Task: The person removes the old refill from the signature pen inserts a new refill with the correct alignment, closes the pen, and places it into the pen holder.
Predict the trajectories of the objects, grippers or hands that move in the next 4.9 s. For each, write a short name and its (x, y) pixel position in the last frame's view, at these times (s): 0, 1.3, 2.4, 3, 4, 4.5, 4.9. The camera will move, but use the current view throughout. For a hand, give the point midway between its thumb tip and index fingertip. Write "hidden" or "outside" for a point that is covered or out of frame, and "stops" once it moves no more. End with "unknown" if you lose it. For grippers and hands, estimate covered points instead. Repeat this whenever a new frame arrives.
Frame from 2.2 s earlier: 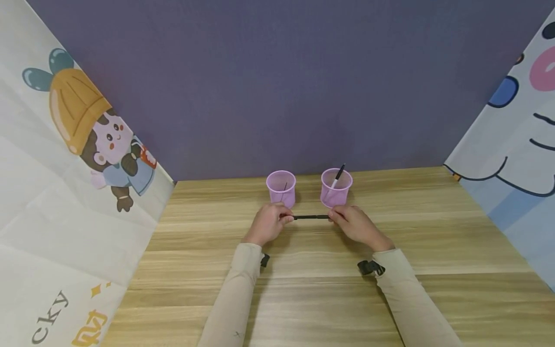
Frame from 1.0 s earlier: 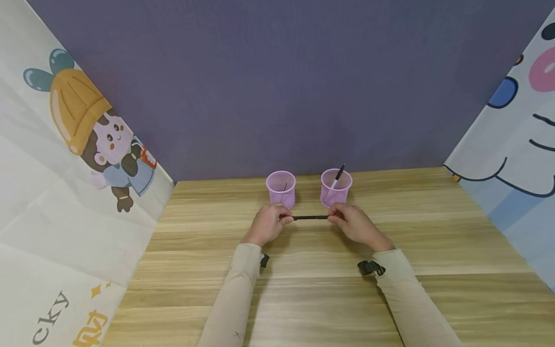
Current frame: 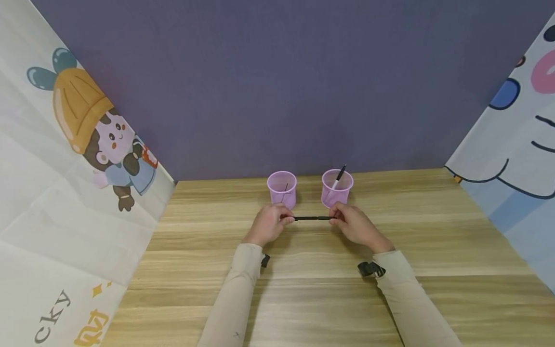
black pen grip section with refill: (324, 218) (323, 218) (323, 218) (324, 219) (327, 206) stops
right hand: (334, 220) (335, 221) (332, 221) (333, 221) (335, 206) stops

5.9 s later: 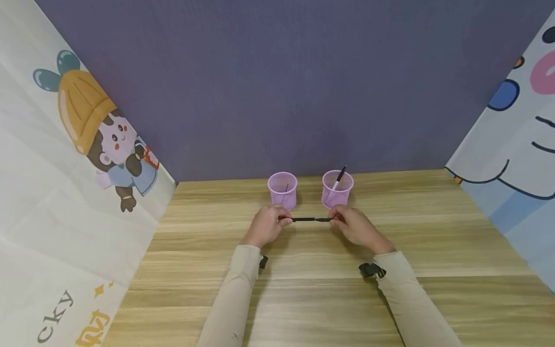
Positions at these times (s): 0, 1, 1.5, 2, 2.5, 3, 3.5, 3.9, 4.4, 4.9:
black pen barrel: (301, 219) (299, 219) (297, 218) (294, 217) (293, 216) (292, 216) (290, 215) (288, 215) (289, 220) (292, 228)
left hand: (294, 221) (293, 222) (291, 221) (289, 220) (287, 220) (286, 219) (283, 218) (282, 218) (283, 224) (286, 231)
right hand: (333, 222) (335, 220) (335, 220) (337, 219) (339, 219) stops

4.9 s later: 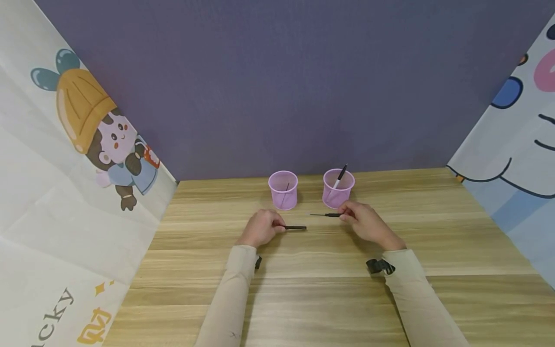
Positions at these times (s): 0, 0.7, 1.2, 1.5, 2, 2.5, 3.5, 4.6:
black pen grip section with refill: (331, 215) (331, 215) (331, 216) (330, 217) (328, 218) (327, 218) (320, 221) (319, 222)
left hand: (287, 230) (287, 235) (287, 235) (287, 235) (292, 225) (296, 220) (301, 223) (303, 226)
right hand: (343, 217) (343, 217) (342, 217) (341, 218) (340, 219) (338, 219) (332, 222) (329, 224)

